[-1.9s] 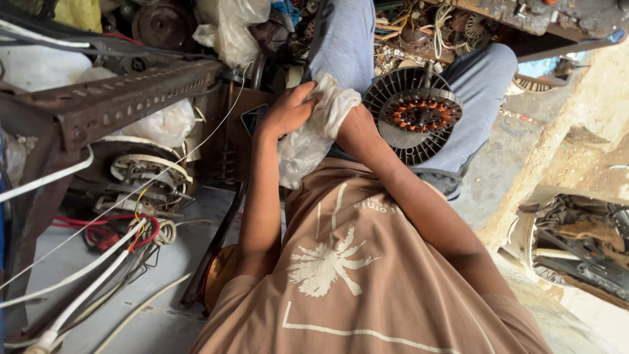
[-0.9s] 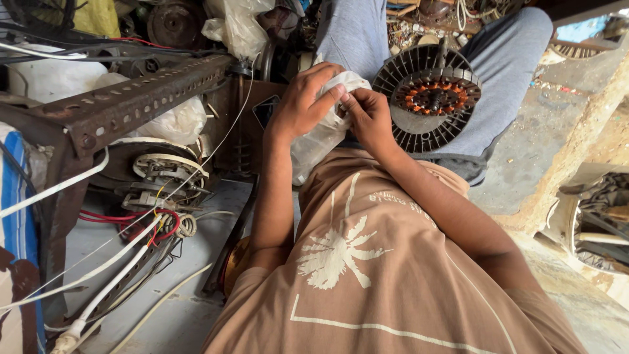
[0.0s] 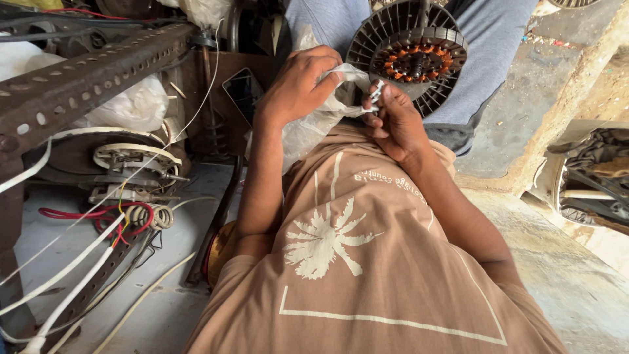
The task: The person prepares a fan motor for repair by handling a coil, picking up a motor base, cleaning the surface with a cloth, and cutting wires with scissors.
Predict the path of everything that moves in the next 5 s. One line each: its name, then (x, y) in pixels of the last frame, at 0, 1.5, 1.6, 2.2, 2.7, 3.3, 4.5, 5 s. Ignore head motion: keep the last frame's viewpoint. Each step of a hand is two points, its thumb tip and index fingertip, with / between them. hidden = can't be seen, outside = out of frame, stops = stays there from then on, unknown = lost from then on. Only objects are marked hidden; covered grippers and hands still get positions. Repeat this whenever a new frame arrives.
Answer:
translucent plastic bag: (316, 116) (243, 116) (243, 113) (248, 117) (247, 106) stops
bunch of small white insulation pieces: (375, 95) (401, 108) stops
left hand: (339, 74)/(338, 67) (220, 70)/(224, 66) (218, 70)/(224, 63) (238, 83)/(237, 74) (374, 115)/(369, 110) (410, 125)/(405, 125) (388, 121)/(379, 116) (414, 128)/(409, 122)
right hand: (388, 86)/(375, 92) (427, 114)/(413, 104) (428, 119)/(416, 106) (428, 112)/(431, 104) (419, 142)/(427, 138) (409, 137)/(415, 127) (421, 120)/(445, 121) (418, 128)/(445, 130)

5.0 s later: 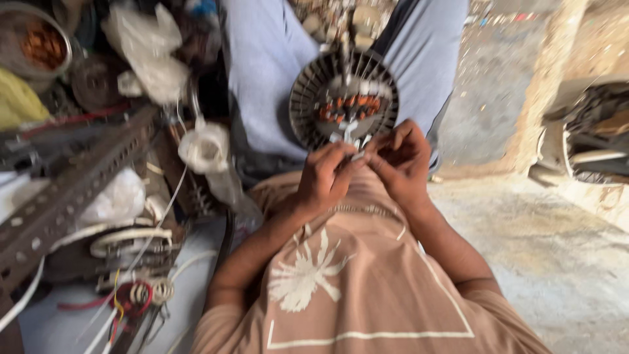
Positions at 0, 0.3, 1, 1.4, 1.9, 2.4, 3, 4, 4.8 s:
orange-handled scissors: hidden hidden outside (383, 194) (377, 188) (377, 145) (370, 142) (380, 179) (370, 195)
left hand: (361, 159)/(357, 153) (344, 162)/(343, 165) (335, 156)/(335, 159) (356, 155)/(357, 159) (358, 168)/(358, 170) (314, 139)/(306, 132) (307, 135)/(310, 129) (355, 176)/(356, 174) (351, 179)/(347, 178)
right hand: (368, 156)/(393, 151) (429, 72)/(429, 72) outside (388, 204)/(376, 176) (384, 210)/(378, 184) (374, 147)/(383, 130) (358, 148)/(374, 133) (365, 182)/(377, 166) (381, 217)/(371, 190)

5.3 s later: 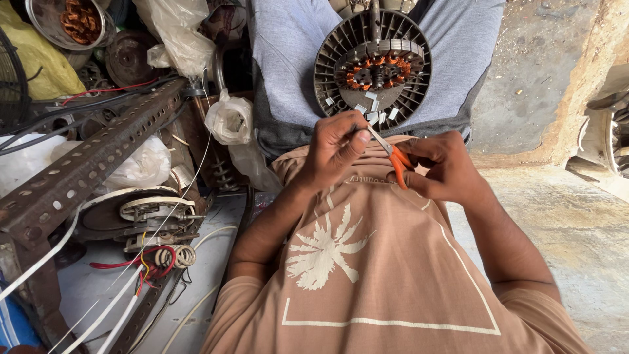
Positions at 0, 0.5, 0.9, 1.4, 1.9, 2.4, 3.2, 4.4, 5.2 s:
orange-handled scissors: (392, 154) (395, 100) (373, 103) (409, 109) (396, 163) (395, 161) (381, 106) (428, 104) (396, 138)
left hand: (368, 133)/(365, 144) (324, 99)/(318, 95) (316, 97)/(321, 90) (379, 129)/(376, 120) (374, 131)/(371, 129) (378, 136)/(377, 135) (322, 92)/(315, 88) (376, 108)/(372, 97) (378, 128)/(381, 124)
right hand: (400, 173)/(394, 154) (395, 113)/(395, 95) (376, 111)/(381, 91) (390, 123)/(401, 103) (384, 180)/(390, 157) (393, 185)/(390, 154) (382, 109)/(386, 99) (416, 110)/(425, 97) (389, 135)/(400, 124)

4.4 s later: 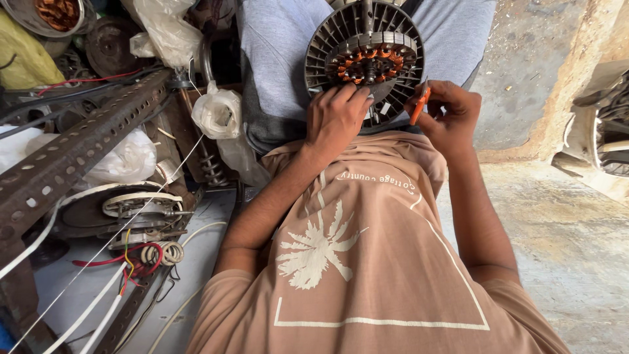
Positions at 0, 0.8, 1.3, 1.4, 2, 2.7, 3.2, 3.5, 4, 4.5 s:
orange-handled scissors: (422, 99) (390, 133) (390, 151) (390, 150) (396, 149) (351, 106) (381, 126) (393, 135) (387, 151) (390, 153)
left hand: (370, 102)/(365, 92) (372, 123)/(375, 119) (369, 124)/(372, 119) (369, 125)/(372, 120) (368, 124)/(370, 121) (314, 92)/(317, 84) (370, 135)/(365, 123) (380, 158)/(379, 144) (371, 126)/(372, 122) (371, 130)/(370, 128)
right hand: (409, 105)/(418, 93) (383, 130)/(394, 119) (383, 178)/(383, 147) (385, 175)/(386, 147) (399, 167)/(397, 143) (355, 110)/(359, 98) (382, 132)/(384, 117) (394, 152)/(388, 130) (380, 175)/(381, 149) (391, 178)/(389, 154)

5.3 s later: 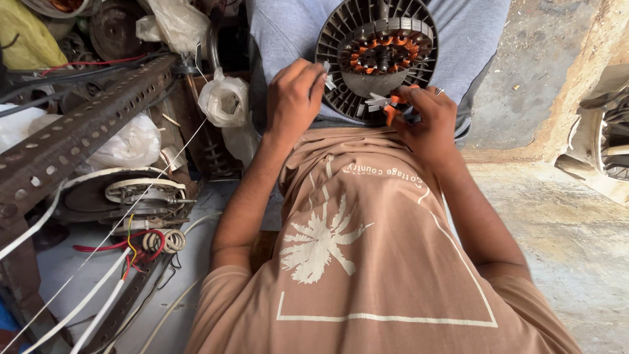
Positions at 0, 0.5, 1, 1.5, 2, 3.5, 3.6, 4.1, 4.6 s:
orange-handled scissors: (389, 103) (373, 100) (409, 95) (418, 108) (423, 103) (429, 100) (420, 107) (426, 95) (424, 103)
left hand: (324, 77)/(320, 69) (360, 103)/(354, 94) (375, 114)/(373, 101) (369, 112)/(368, 107) (385, 108)/(379, 97) (390, 126)/(391, 120) (391, 127)/(390, 121) (389, 128)/(386, 117) (384, 137)/(392, 122)
right hand: (396, 115)/(398, 94) (382, 111)/(380, 89) (402, 102)/(408, 84) (407, 115)/(415, 100) (411, 111)/(422, 94) (402, 115)/(413, 98) (397, 116)/(410, 98) (401, 122)/(405, 103) (401, 126)/(402, 109)

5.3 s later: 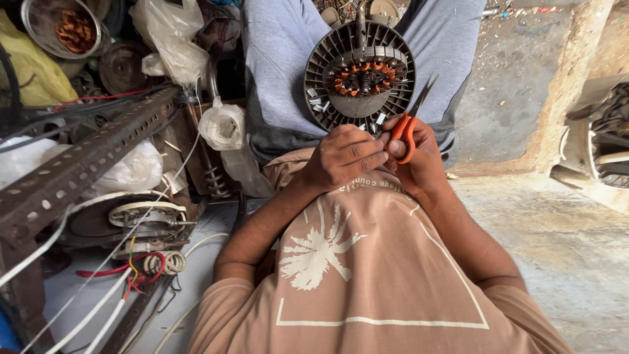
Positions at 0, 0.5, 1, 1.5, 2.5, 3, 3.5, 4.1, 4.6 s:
orange-handled scissors: (409, 121) (399, 123) (404, 134) (379, 160) (382, 146) (375, 116) (409, 107) (411, 115) (410, 127)
left hand: (377, 163)/(385, 155) (371, 169)/(372, 169) (369, 139)/(367, 134) (355, 129)/(359, 131) (349, 122)/(348, 133) (309, 97)/(307, 90) (314, 99)/(311, 89) (322, 114)/(325, 112) (375, 133)/(371, 133)
right hand: (393, 143)/(389, 126) (385, 147)/(383, 128) (375, 140)/(389, 128) (374, 182)/(372, 157) (390, 160)/(385, 150) (384, 124)/(383, 107) (389, 123)/(398, 108) (388, 128)/(399, 111) (383, 140)/(397, 121)

